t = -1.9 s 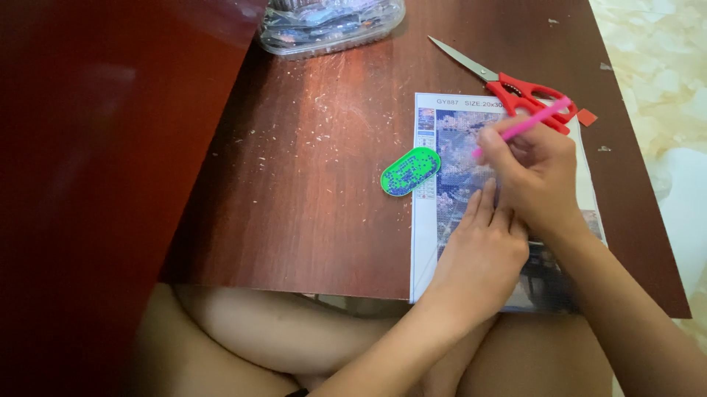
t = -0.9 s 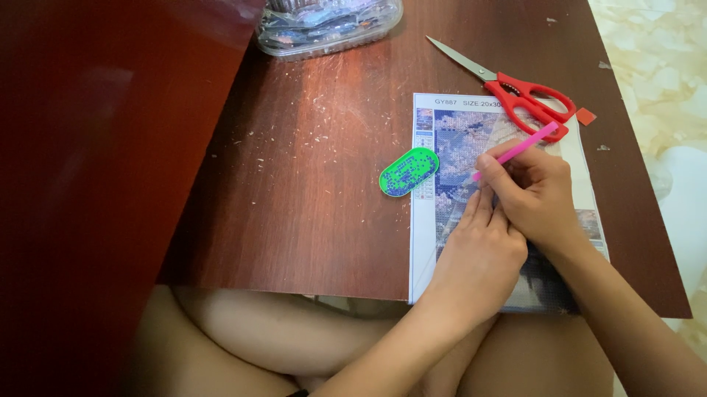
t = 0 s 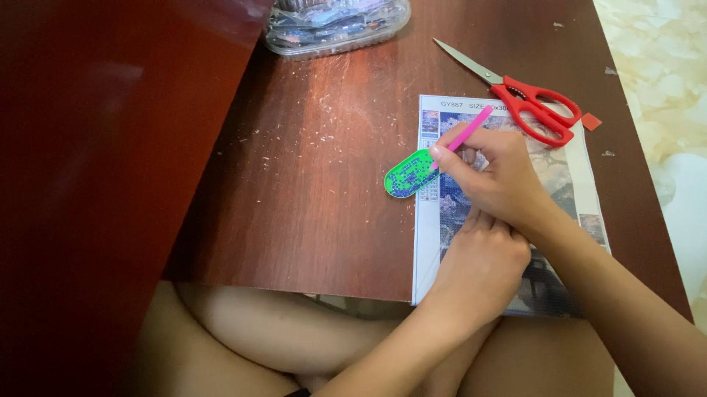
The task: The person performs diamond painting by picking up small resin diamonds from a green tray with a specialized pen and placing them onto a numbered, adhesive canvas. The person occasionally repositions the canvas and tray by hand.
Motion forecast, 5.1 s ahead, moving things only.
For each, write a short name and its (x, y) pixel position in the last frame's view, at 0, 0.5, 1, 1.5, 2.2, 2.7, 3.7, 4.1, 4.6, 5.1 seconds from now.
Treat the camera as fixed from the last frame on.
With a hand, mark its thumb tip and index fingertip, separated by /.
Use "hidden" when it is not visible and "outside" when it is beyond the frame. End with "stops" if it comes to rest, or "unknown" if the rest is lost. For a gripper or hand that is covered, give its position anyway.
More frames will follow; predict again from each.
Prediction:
pink diamond painting pen: (460, 139) (462, 139) (526, 155) (523, 155) (518, 157) (484, 143) (458, 143) (539, 131) (532, 146) (524, 148)
left hand: (508, 239)/(515, 227) (508, 239)/(515, 229) (515, 241)/(514, 208) (516, 243)/(514, 212) (516, 246)/(514, 214) (506, 238)/(515, 214) (505, 239)/(511, 231) (515, 240)/(517, 196) (520, 242)/(522, 206) (518, 243)/(521, 206)
right hand: (435, 150)/(429, 157) (438, 149)/(432, 159) (496, 169)/(492, 164) (494, 168)/(490, 164) (490, 169)/(487, 165) (450, 153)/(450, 157) (432, 154)/(429, 160) (506, 137)/(502, 134) (502, 156)/(498, 154) (496, 159)/(492, 156)

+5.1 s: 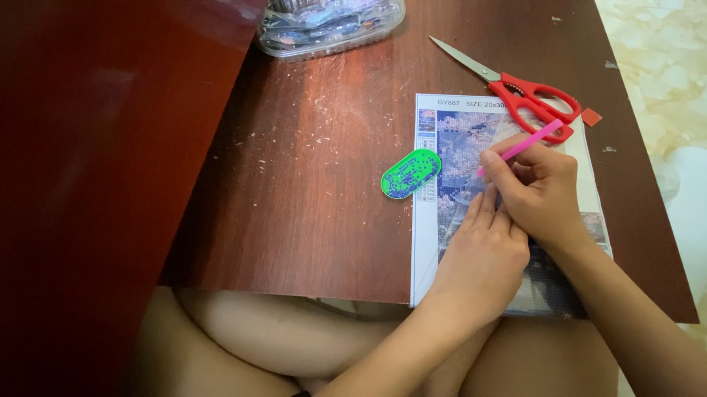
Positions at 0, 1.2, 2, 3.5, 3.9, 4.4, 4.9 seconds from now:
pink diamond painting pen: (517, 149) (462, 134) (503, 135) (515, 150) (506, 152) (500, 153) (463, 138)
left hand: (513, 243)/(515, 206) (506, 243)/(514, 221) (507, 239)/(516, 213) (508, 244)/(509, 212) (507, 246)/(509, 221) (508, 246)/(508, 217) (504, 241)/(513, 220)
right hand: (490, 160)/(486, 157) (438, 141)/(436, 148) (471, 139)/(463, 149) (487, 162)/(482, 161) (480, 165)/(477, 159) (474, 167)/(471, 162) (434, 145)/(433, 155)

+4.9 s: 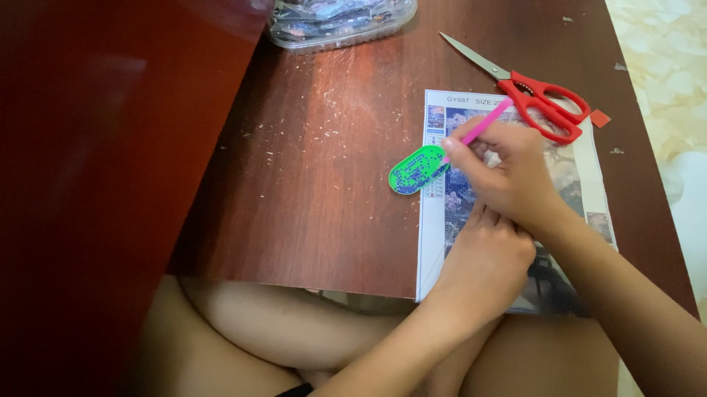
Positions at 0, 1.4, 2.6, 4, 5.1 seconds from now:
pink diamond painting pen: (474, 133) (502, 138) (497, 142) (504, 141) (512, 144)
right hand: (445, 140)/(443, 150) (470, 146)/(468, 155) (459, 148)/(457, 152) (471, 145)/(470, 157) (483, 154)/(476, 149)

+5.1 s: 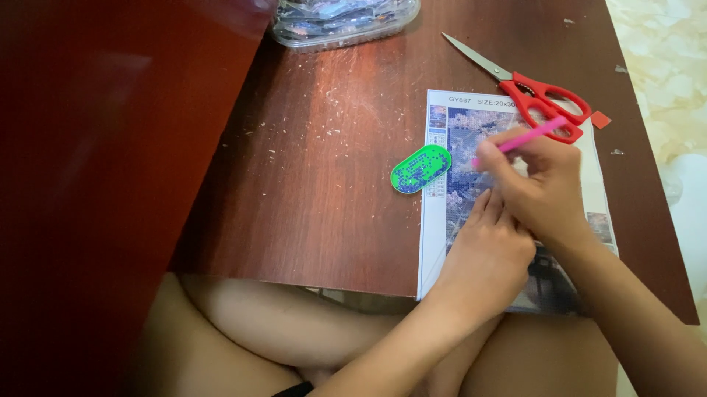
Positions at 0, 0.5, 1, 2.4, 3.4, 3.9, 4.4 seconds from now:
pink diamond painting pen: (515, 142) (467, 143) (482, 138) (508, 154) (455, 150) (456, 150) (467, 145)
left hand: (519, 243)/(523, 215) (518, 241)/(520, 241) (515, 240)/(521, 230) (519, 247)/(523, 217) (517, 243)/(520, 255) (516, 261)/(520, 249) (516, 246)/(522, 246)
right hand: (486, 152)/(479, 148) (442, 152)/(441, 162) (451, 145)/(448, 156) (481, 165)/(477, 163) (433, 162)/(427, 166) (434, 164)/(428, 169) (440, 154)/(434, 162)

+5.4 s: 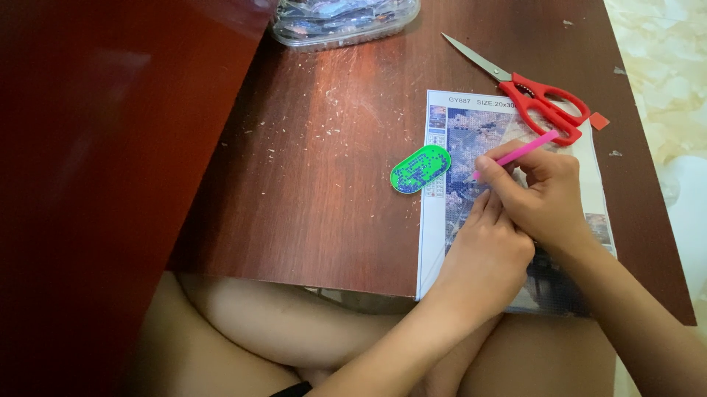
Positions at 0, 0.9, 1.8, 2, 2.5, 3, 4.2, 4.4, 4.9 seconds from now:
pink diamond painting pen: (513, 156) (457, 151) (522, 155) (520, 155) (513, 156) (575, 162) (584, 173) stops
left hand: (519, 245)/(522, 215) (517, 245)/(518, 258) (522, 246)/(523, 217) (522, 246)/(522, 215) (520, 248)/(525, 216) (520, 247)/(524, 200) (512, 240)/(490, 220) (511, 240)/(490, 216) (508, 237)/(483, 212)
right hand: (484, 166)/(479, 163) (435, 164)/(431, 172) (493, 165)/(490, 161) (490, 164)/(487, 160) (486, 168)/(483, 166) (543, 152)/(535, 146) (566, 155)/(546, 157) stops

